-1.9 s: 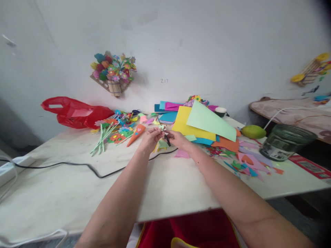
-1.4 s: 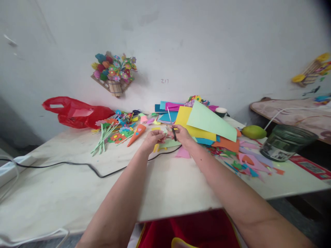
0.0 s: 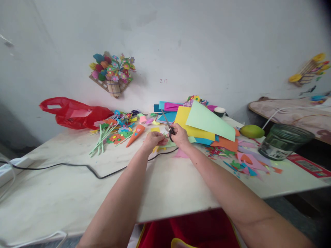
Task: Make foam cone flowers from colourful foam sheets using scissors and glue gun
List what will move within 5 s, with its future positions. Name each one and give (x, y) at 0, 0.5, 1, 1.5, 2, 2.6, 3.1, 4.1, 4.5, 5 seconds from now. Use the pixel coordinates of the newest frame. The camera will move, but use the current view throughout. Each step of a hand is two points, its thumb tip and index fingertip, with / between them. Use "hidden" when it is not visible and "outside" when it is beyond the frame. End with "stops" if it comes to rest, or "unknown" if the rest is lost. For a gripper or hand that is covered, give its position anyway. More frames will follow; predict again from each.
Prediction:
black-handled scissors: (169, 127) (167, 128) (169, 131) (166, 133) stops
small pale green foam piece: (165, 136) (165, 136) (162, 131) (161, 131) (161, 131) (161, 131) (160, 131) (162, 132) stops
left hand: (169, 136)/(163, 137) (167, 136)/(164, 137) (164, 130)/(161, 133) (160, 129)/(158, 132) (160, 131)/(157, 133) (161, 130)/(157, 132) (159, 131)/(156, 132) (160, 130)/(158, 131) (161, 133)/(159, 134) (160, 134)/(159, 134)
right hand: (169, 133)/(168, 127) (169, 134)/(167, 128) (165, 133)/(168, 133) (163, 136)/(166, 139) (164, 136)/(166, 140) (164, 138)/(166, 140) (164, 138)/(166, 140) (163, 137)/(166, 139) (164, 138)/(167, 140) (164, 139)/(167, 141)

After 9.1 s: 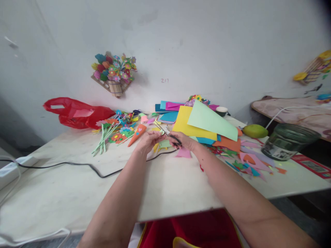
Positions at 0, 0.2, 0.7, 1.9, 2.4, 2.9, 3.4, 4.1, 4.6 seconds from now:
black-handled scissors: (167, 134) (167, 134) (167, 134) (167, 135) (167, 135) (167, 135) (168, 134) (173, 126) (173, 125)
left hand: (162, 134)/(161, 134) (162, 134)/(161, 134) (162, 133)/(161, 133) (159, 132)/(159, 132) (159, 133)/(159, 133) (159, 132)/(158, 132) (158, 131)/(157, 132) (166, 131)/(164, 133) (169, 135)/(165, 137)
right hand: (165, 138)/(169, 141) (165, 139)/(168, 141) (164, 139)/(168, 140) (165, 140)/(168, 141) (165, 140)/(168, 141) (165, 140)/(169, 141) (166, 140)/(168, 140) (169, 133)/(170, 127) (168, 133)/(171, 127)

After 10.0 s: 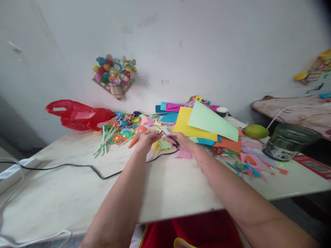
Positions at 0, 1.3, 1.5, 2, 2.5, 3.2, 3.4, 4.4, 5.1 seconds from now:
black-handled scissors: (167, 136) (167, 136) (167, 136) (167, 136) (167, 136) (180, 128) (190, 127) (190, 134) (190, 134)
left hand: (159, 132)/(157, 132) (158, 131)/(156, 133) (158, 131)/(156, 133) (158, 131)/(156, 133) (158, 131)/(155, 134) (162, 132)/(160, 134) (164, 132)/(163, 135) stops
right hand: (164, 140)/(167, 141) (164, 141)/(168, 142) (164, 141)/(167, 142) (165, 141)/(166, 142) (165, 140)/(167, 143) (174, 128)/(177, 130) (187, 131)/(192, 130) (168, 133)/(166, 135) (167, 135)/(166, 134)

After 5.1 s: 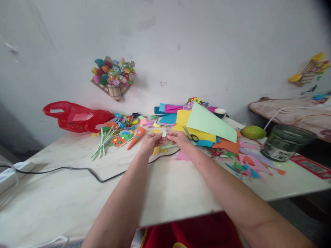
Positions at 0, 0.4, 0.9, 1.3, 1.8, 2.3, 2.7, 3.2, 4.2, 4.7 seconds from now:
orange foam cone with flowers: (138, 136) (138, 136) (138, 136) (138, 136) (138, 136) (138, 136) (136, 136) (141, 137) (142, 144) (143, 148)
pale green stem stick: (125, 143) (125, 143) (125, 143) (125, 143) (125, 143) (127, 141) (129, 139) (132, 137) (133, 134) (137, 133)
left hand: (163, 133)/(163, 137) (162, 133)/(163, 137) (164, 134)/(164, 138) (166, 134)/(165, 139) (163, 134)/(163, 138) (135, 124)/(136, 127) (128, 131)/(127, 136) (133, 134)/(131, 136) (134, 134)/(132, 137) (137, 137)/(135, 141)
right hand: (166, 136)/(165, 136) (166, 136)/(165, 136) (166, 137)/(165, 135) (166, 136)/(164, 136) (169, 132)/(168, 133) (163, 132)/(162, 134) (146, 144)/(147, 147) (144, 141)/(143, 139) unknown

